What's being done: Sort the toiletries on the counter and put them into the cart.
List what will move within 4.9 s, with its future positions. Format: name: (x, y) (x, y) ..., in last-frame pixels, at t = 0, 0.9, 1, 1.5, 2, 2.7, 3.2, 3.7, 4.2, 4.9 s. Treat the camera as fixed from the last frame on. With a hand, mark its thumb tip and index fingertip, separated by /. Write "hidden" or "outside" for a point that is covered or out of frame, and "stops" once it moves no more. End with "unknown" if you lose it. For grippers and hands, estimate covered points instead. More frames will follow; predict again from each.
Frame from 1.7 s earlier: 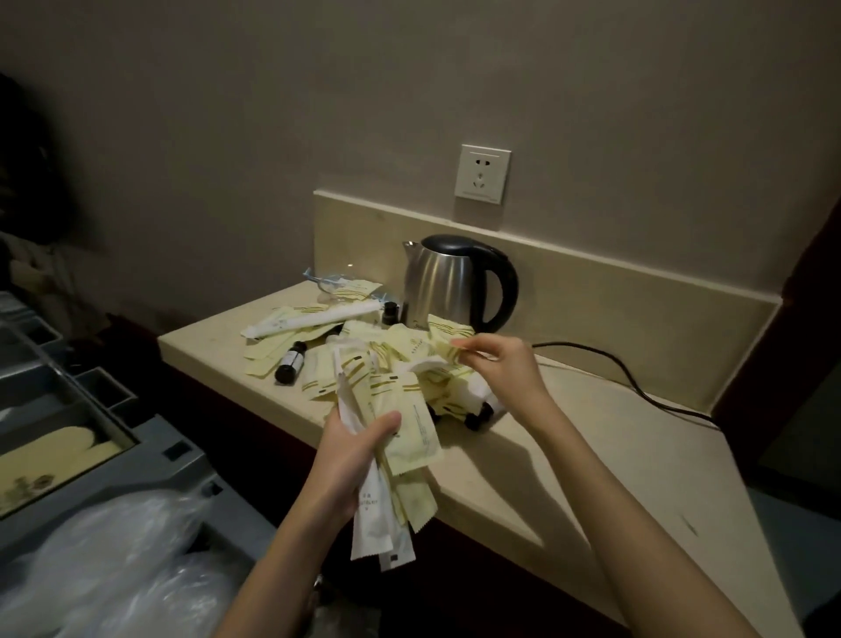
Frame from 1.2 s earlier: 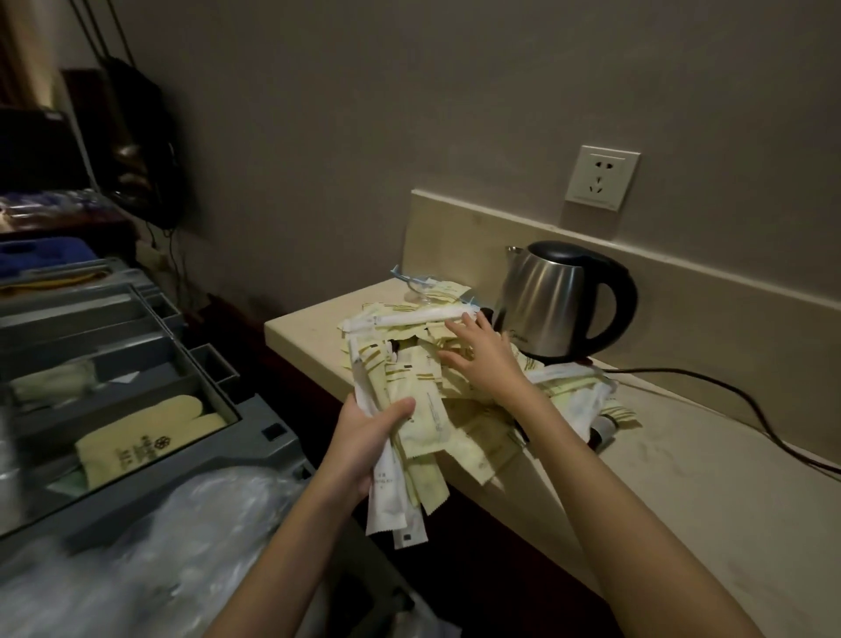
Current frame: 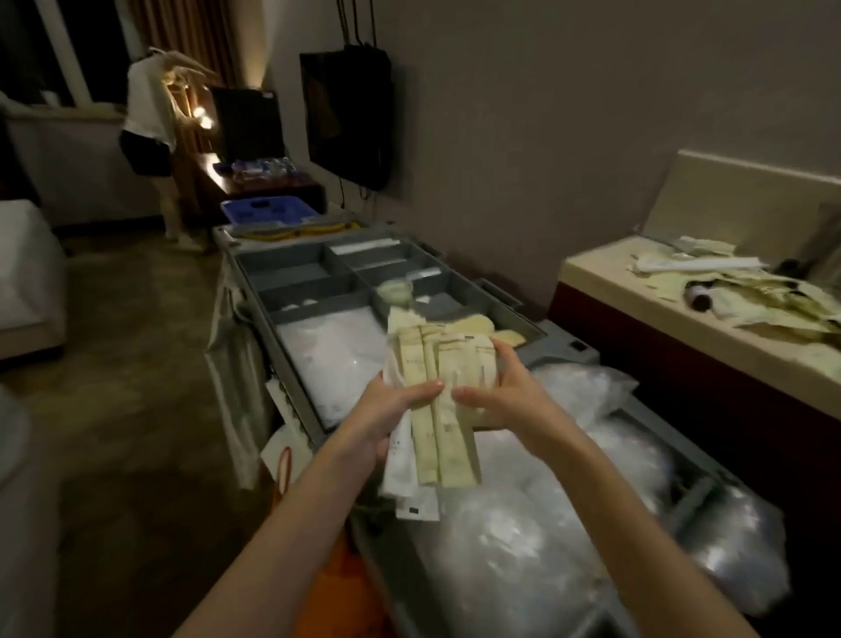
bundle of long toiletry packets: (430, 408) (306, 286) (312, 278) (339, 250) (363, 252) (390, 263) stops
small yellow sachet: hidden hidden hidden hidden hidden (422, 309) (438, 304) (438, 297) hidden hidden
small yellow sachet: (467, 375) (333, 275) (337, 270) (357, 248) (382, 253) (410, 266) (412, 268) (415, 268) (428, 276) (443, 305)
long yellow packet: (453, 447) (306, 304) (311, 295) (333, 261) (357, 263) (385, 275) (388, 276) (392, 277) (401, 274) (401, 270)
left hand: (446, 386)/(435, 363) (312, 274)/(313, 269) (317, 268)/(320, 263) (345, 240)/(352, 238) (370, 245)/(379, 242) (398, 258)/(404, 254) stops
right hand: (451, 395)/(471, 341) (317, 278)/(331, 267) (322, 272)/(335, 262) (352, 243)/(358, 242) (394, 280)/(406, 284) (431, 302)/(436, 305) (442, 302)/(450, 303) (448, 288)/(460, 291) (431, 271)/(441, 270) (447, 299)/(456, 301)

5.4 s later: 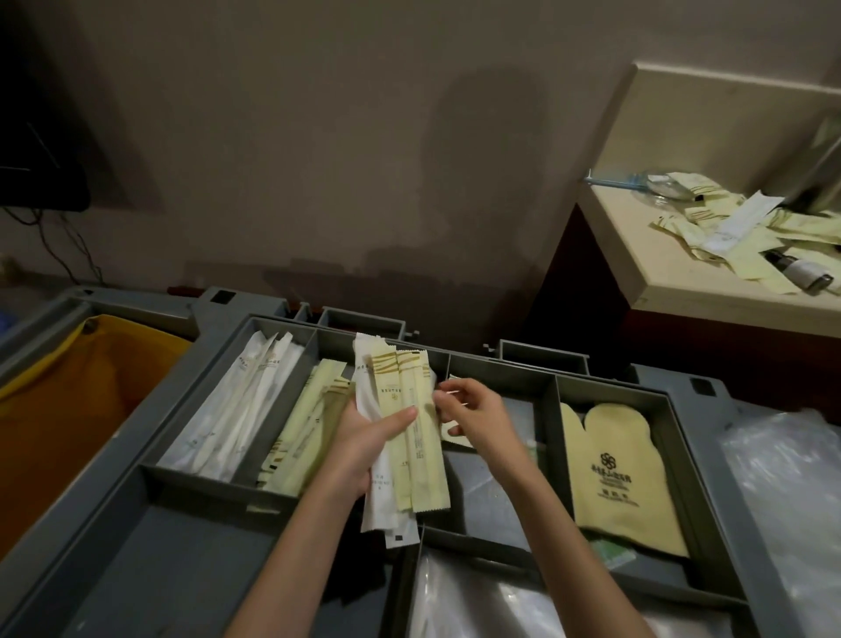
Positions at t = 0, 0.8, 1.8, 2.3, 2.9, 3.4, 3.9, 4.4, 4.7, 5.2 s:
bundle of long toiletry packets: (396, 434) (201, 405) (197, 421) (177, 414) (157, 392) (138, 393) (175, 386) (209, 381) (214, 395) (218, 399)
long yellow packet: (423, 431) (332, 408) (295, 447) hidden hidden hidden hidden hidden hidden hidden
long yellow packet: (392, 414) (242, 398) (270, 413) (298, 414) (287, 418) stops
long white packet: hidden hidden (240, 469) (228, 432) (222, 403) (241, 402) hidden hidden hidden hidden
long white packet: hidden hidden hidden hidden hidden hidden (190, 390) (239, 392) (240, 403) (242, 404)
left hand: (418, 409)/(403, 392) (246, 386)/(246, 361) (252, 395)/(261, 383) (216, 392)/(220, 364) (210, 370)/(210, 354) (185, 366)/(194, 366) (223, 371)/(223, 359) (239, 357)/(254, 353) (242, 371)/(243, 340) (244, 377)/(263, 365)
right hand: (433, 390)/(434, 383) (339, 387)/(348, 372) (280, 394)/(299, 376) (312, 396)/(326, 381) (226, 383)/(247, 351) (257, 372)/(255, 363) (212, 378)/(237, 359) (265, 388)/(261, 379) (259, 399)/(270, 386) (257, 402)/(270, 384)

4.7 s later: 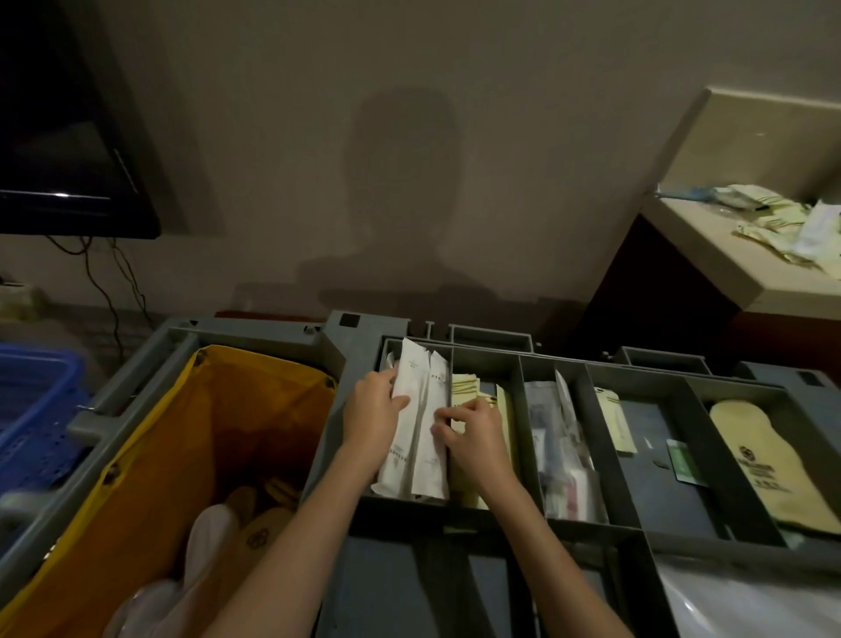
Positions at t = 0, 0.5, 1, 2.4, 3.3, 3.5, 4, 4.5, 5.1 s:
bundle of long toiletry packets: (403, 418) (414, 422) (422, 415) hidden hidden hidden hidden hidden hidden
left hand: (407, 393)/(397, 362) (416, 399)/(423, 385) (622, 367)/(621, 333) outside outside outside outside outside outside
right hand: (433, 420)/(435, 406) (431, 422)/(431, 404) (659, 373)/(666, 349) outside outside outside outside outside outside

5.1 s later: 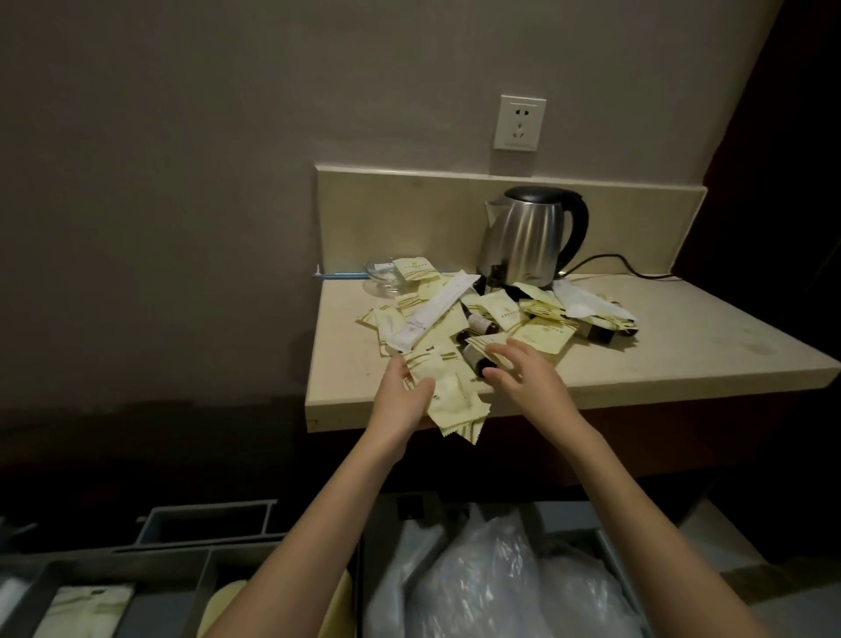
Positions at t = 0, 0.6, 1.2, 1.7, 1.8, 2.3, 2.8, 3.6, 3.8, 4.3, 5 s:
stack of small yellow sachets: (449, 395) (450, 399) (462, 374) (440, 372) (441, 373) (441, 373) (378, 362) (406, 364) (431, 355) (441, 357) (324, 430)
small yellow sachet: (544, 337) (544, 337) (544, 337) (529, 342) (527, 344) (454, 371) hidden hidden hidden hidden hidden
small yellow sachet: hidden hidden hidden hidden hidden hidden hidden hidden (529, 316) (521, 319) (342, 409)
small dark bottle with white label: (478, 359) (478, 359) (478, 359) (478, 359) (478, 359) hidden hidden (475, 341) (484, 345) stops
left hand: (430, 376)/(428, 355) (426, 369)/(439, 361) (450, 360)/(453, 329) (422, 354)/(425, 331) (422, 357)/(423, 335) (423, 335)/(422, 338) (373, 347)/(351, 315) (405, 346)/(370, 308) (428, 335)/(394, 297) (445, 341)/(407, 304) (313, 409)/(307, 373)
right hand: (483, 368)/(484, 342) (479, 388)/(468, 383) (537, 358)/(536, 335) (539, 339)/(534, 330) (543, 341)/(534, 329) (474, 369)/(460, 353) (448, 352)/(442, 341) (482, 332)/(482, 321) (523, 322)/(526, 309) (526, 321)/(528, 309) (360, 440)/(349, 428)

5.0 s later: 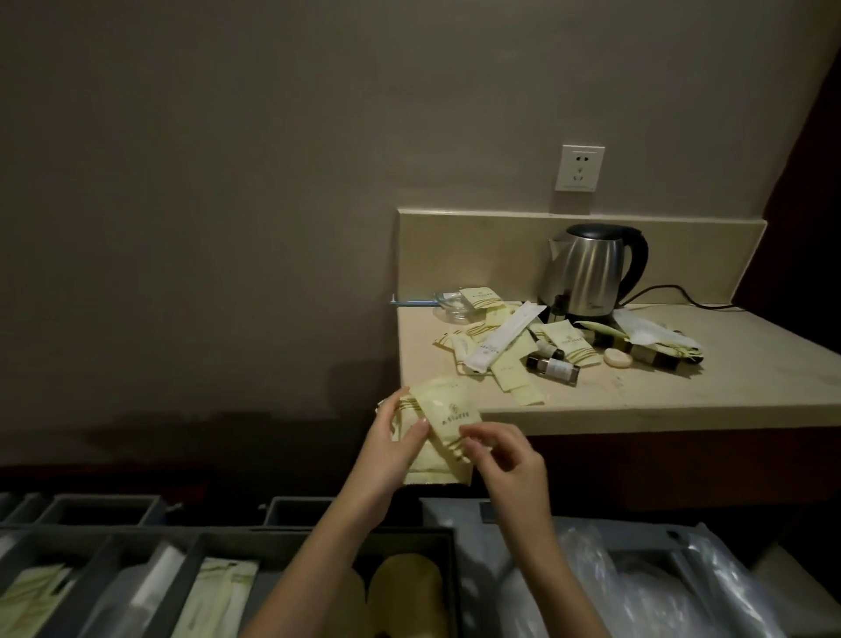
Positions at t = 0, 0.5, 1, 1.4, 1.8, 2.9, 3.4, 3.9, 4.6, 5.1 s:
stack of small yellow sachets: (435, 431) (170, 540) outside outside outside (183, 636) (160, 613) (166, 613) (137, 590) (107, 583)
small yellow sachet: (449, 414) (173, 519) outside outside (225, 626) hidden hidden hidden hidden hidden
small yellow sachet: hidden hidden hidden hidden hidden (205, 607) (244, 588) (229, 598) stops
left hand: (426, 414)/(416, 384) (160, 532)/(171, 498) outside outside/(42, 604) outside/(120, 603) (173, 618)/(194, 595) (166, 620)/(150, 573) (143, 614)/(163, 578) (150, 601)/(161, 559) (105, 596)/(116, 550)
right hand: (465, 441)/(459, 430) (162, 583)/(162, 531) outside outside (220, 635)/(255, 601) (210, 617)/(244, 586) (232, 614)/(242, 587) outside/(244, 599) (254, 589)/(268, 572) (243, 581)/(257, 566)

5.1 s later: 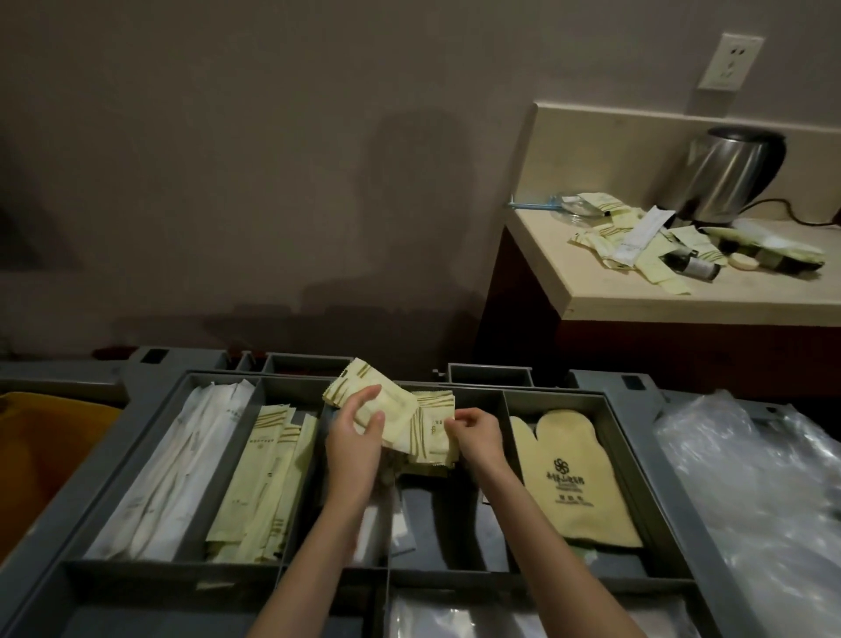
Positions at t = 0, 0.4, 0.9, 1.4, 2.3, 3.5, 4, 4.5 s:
stack of small yellow sachets: (378, 405) (379, 421) (413, 433) (432, 464) (429, 459) (440, 453) (442, 458) (457, 460)
small yellow sachet: (435, 428) (426, 423) (426, 417) (427, 410) hidden hidden hidden hidden
small yellow sachet: hidden (375, 408) (413, 417) (491, 433) (463, 443) (471, 436) (467, 442) (492, 457)
left hand: (380, 413)/(378, 383) (377, 425)/(329, 386) (411, 432)/(379, 383) (427, 447)/(423, 409) (418, 442)/(430, 396) (434, 443)/(429, 394) (435, 445)/(433, 397) (457, 439)/(453, 392)
right hand: (446, 419)/(449, 411) (436, 419)/(448, 404) (444, 401)/(441, 393) (505, 425)/(514, 397) (467, 429)/(469, 423) (486, 417)/(491, 408) (464, 462)/(467, 425) (476, 438)/(476, 432)

